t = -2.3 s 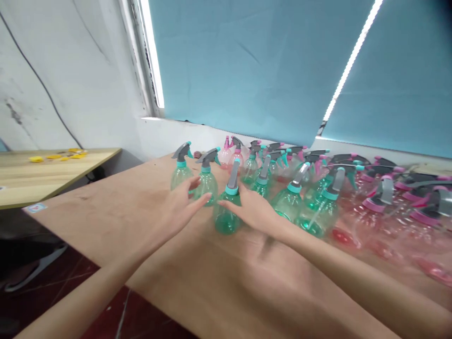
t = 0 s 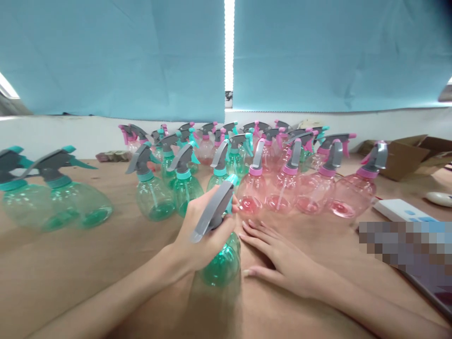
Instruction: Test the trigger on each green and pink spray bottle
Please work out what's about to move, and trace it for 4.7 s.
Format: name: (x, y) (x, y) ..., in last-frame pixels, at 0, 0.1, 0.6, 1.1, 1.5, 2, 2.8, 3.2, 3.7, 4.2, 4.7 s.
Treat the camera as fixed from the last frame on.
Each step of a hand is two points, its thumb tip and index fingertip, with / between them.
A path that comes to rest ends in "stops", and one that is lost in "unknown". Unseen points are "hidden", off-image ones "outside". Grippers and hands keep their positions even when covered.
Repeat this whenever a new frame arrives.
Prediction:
left hand: (232, 217)/(235, 214) (232, 216)/(234, 213) (234, 215)/(234, 211) (234, 215)/(239, 202) (235, 219)/(240, 200) (233, 218)/(241, 198) (231, 217)/(239, 202) (231, 214)/(236, 200) (232, 213)/(237, 195) stops

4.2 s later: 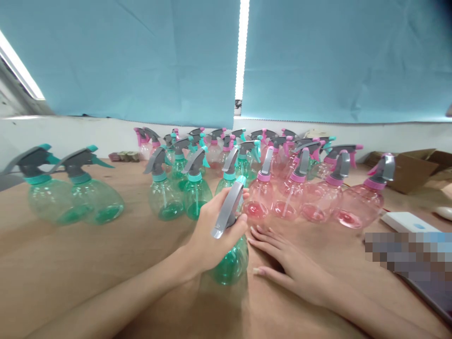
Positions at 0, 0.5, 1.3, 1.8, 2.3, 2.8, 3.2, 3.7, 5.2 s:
left hand: (244, 214)/(250, 196) (245, 215)/(249, 195) (240, 218)/(245, 214) (242, 214)/(243, 213) (241, 213)/(245, 209) (240, 213)/(244, 208) (240, 213)/(245, 200) (237, 218)/(244, 211) (239, 212)/(242, 197)

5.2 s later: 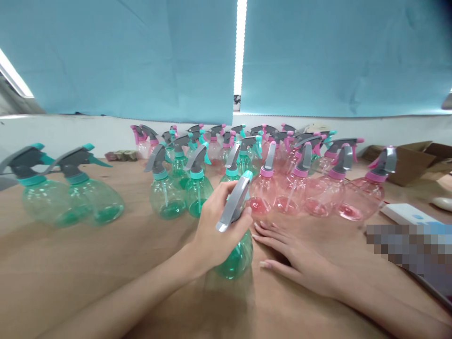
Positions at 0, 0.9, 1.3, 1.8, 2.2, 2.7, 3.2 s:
green spray bottle with grey trigger head: (232, 239) (233, 238) (233, 242) (232, 244) (213, 259) (77, 301) (104, 226)
left hand: (245, 208)/(247, 193) (249, 211)/(252, 198) (247, 215)/(248, 212) (247, 217)/(251, 205) (228, 227)/(233, 208) (100, 262)/(97, 235) (68, 252)/(72, 239)
right hand: (264, 268)/(252, 234) (263, 268)/(252, 234) (265, 269)/(253, 236) (264, 271)/(252, 236) (217, 306)/(219, 234) (60, 338)/(83, 277) (96, 238)/(107, 207)

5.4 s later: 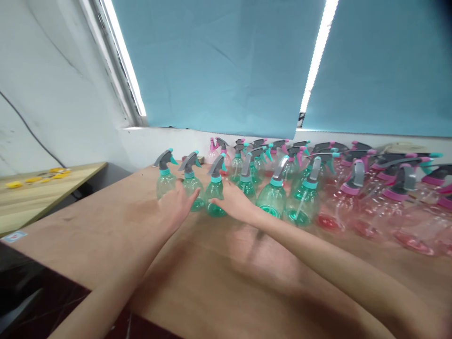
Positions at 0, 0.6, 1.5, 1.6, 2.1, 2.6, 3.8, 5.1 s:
green spray bottle with grey trigger head: (245, 186) (245, 190) (278, 247) (295, 253) (344, 263) (339, 253) (336, 248) (342, 250)
right hand: (212, 200)/(215, 177) (269, 263)/(258, 229) (294, 294)/(285, 227) (302, 298)/(295, 230) (363, 317)/(335, 233) (374, 299)/(338, 243) (368, 305)/(335, 245) (365, 293)/(337, 244)

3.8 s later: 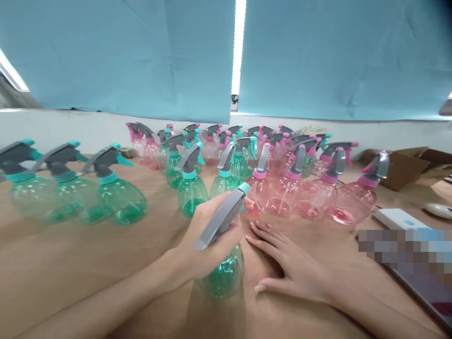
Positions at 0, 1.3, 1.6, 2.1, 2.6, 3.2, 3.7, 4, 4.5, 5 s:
right hand: (258, 295)/(247, 237) (260, 283)/(248, 236) (259, 276)/(248, 238) (258, 270)/(248, 238) unknown

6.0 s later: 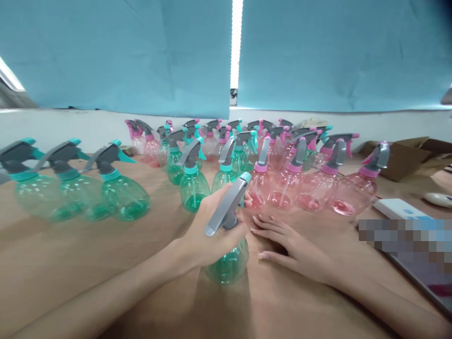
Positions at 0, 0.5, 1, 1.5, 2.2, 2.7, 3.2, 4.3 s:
left hand: (240, 223)/(244, 211) (243, 221)/(248, 208) (242, 217)/(251, 194) (244, 217)/(250, 195) (241, 216)/(248, 201) (241, 218)/(244, 209) (241, 218)/(243, 211) (241, 212)/(247, 193)

